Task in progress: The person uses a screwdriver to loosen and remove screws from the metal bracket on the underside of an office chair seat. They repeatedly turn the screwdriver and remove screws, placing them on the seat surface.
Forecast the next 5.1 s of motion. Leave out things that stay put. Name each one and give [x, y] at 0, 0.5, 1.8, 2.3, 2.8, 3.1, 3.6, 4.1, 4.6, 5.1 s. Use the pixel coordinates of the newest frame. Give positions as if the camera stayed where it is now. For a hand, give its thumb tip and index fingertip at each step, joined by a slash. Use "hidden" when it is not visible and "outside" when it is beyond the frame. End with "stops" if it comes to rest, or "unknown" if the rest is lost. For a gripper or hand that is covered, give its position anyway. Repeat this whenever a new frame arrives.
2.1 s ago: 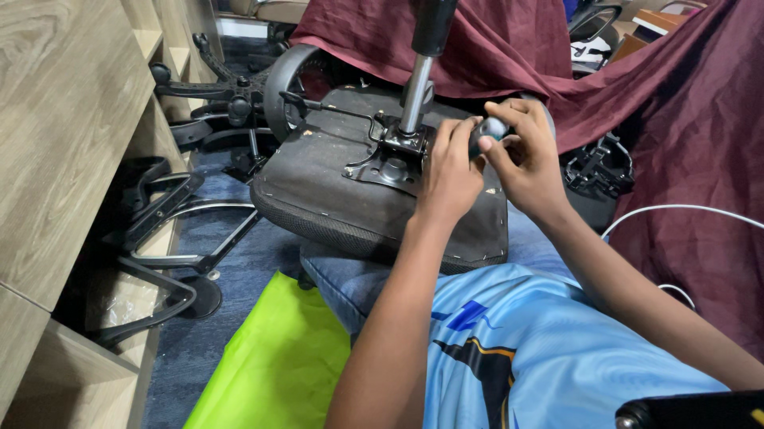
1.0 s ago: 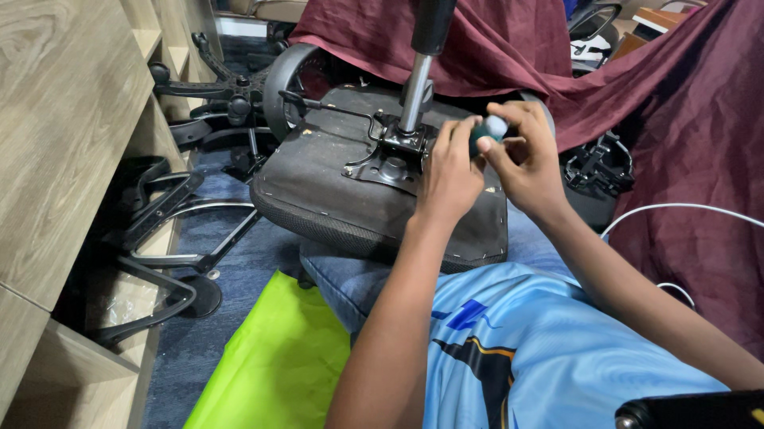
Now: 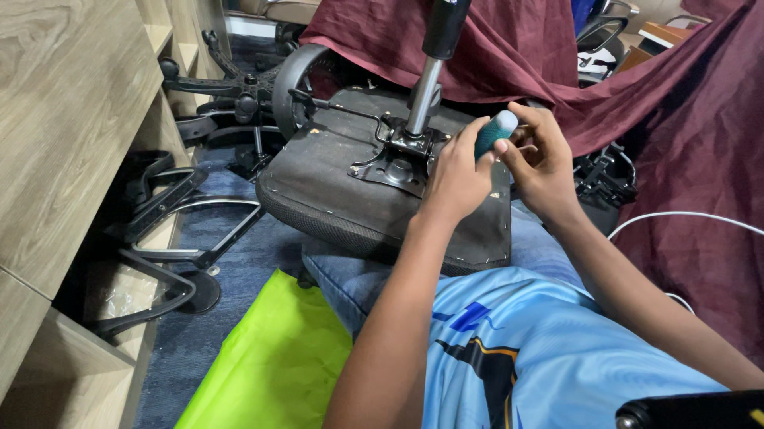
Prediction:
left hand: [493, 152]/[487, 116] [492, 162]/[471, 139] [492, 155]/[481, 124] [497, 152]/[492, 113] [490, 160]/[485, 117] [490, 161]/[487, 118] [489, 165]/[471, 119] [489, 159]/[480, 119] [475, 160]/[472, 131] [489, 159]/[476, 133]
right hand: [495, 145]/[508, 108] [493, 142]/[503, 116] [494, 136]/[501, 111] [498, 138]/[507, 112] [496, 141]/[500, 111] [494, 143]/[503, 116] [495, 145]/[496, 115] [495, 147]/[490, 117] [477, 158]/[485, 125] [489, 143]/[495, 119]

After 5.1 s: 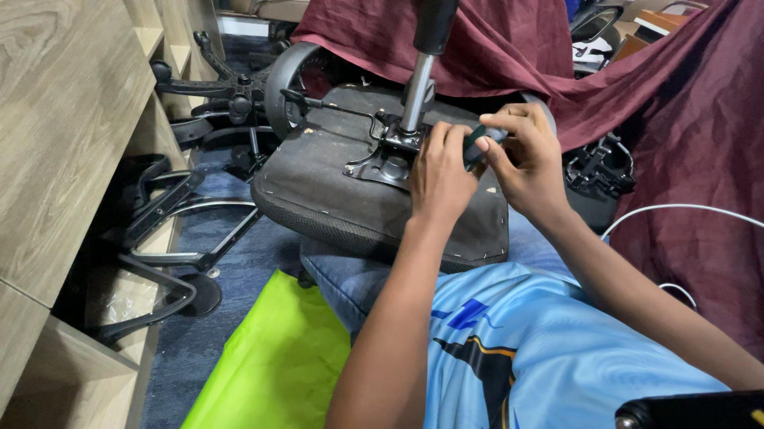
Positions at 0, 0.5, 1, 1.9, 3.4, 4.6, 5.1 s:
teal-handled screwdriver: [476, 145] [477, 135] [491, 137] [496, 139] [518, 218] [487, 138] [484, 138]
left hand: [483, 158]/[469, 132] [483, 158]/[470, 114] [493, 155]/[484, 114] [484, 162]/[487, 118] [435, 192]/[424, 185] [431, 188]/[427, 186] [433, 184]/[424, 188]
right hand: [481, 143]/[486, 118] [485, 141]/[485, 108] [503, 133]/[496, 110] [488, 149]/[497, 114] [506, 173]/[501, 176] [503, 103]/[536, 81] [498, 109]/[536, 87]

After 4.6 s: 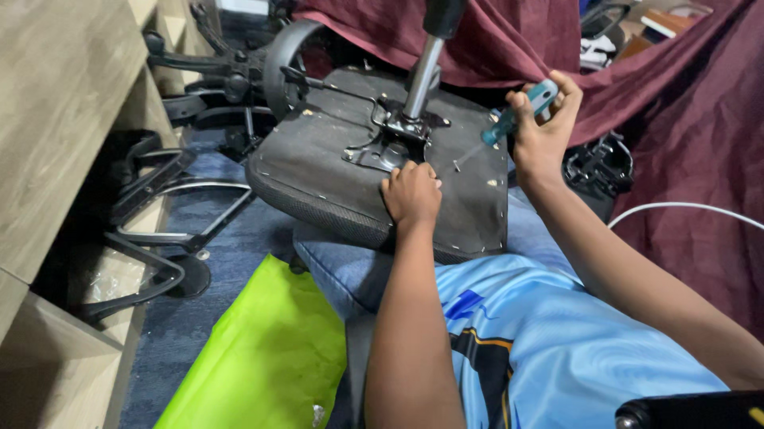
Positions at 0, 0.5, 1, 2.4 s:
left hand: [435, 180]/[432, 178] [437, 177]/[428, 179] [440, 177]/[433, 179] [493, 135]/[486, 99]
right hand: [516, 97]/[550, 75] [510, 102]/[550, 82] [505, 100]/[541, 78] [493, 123]/[507, 89]

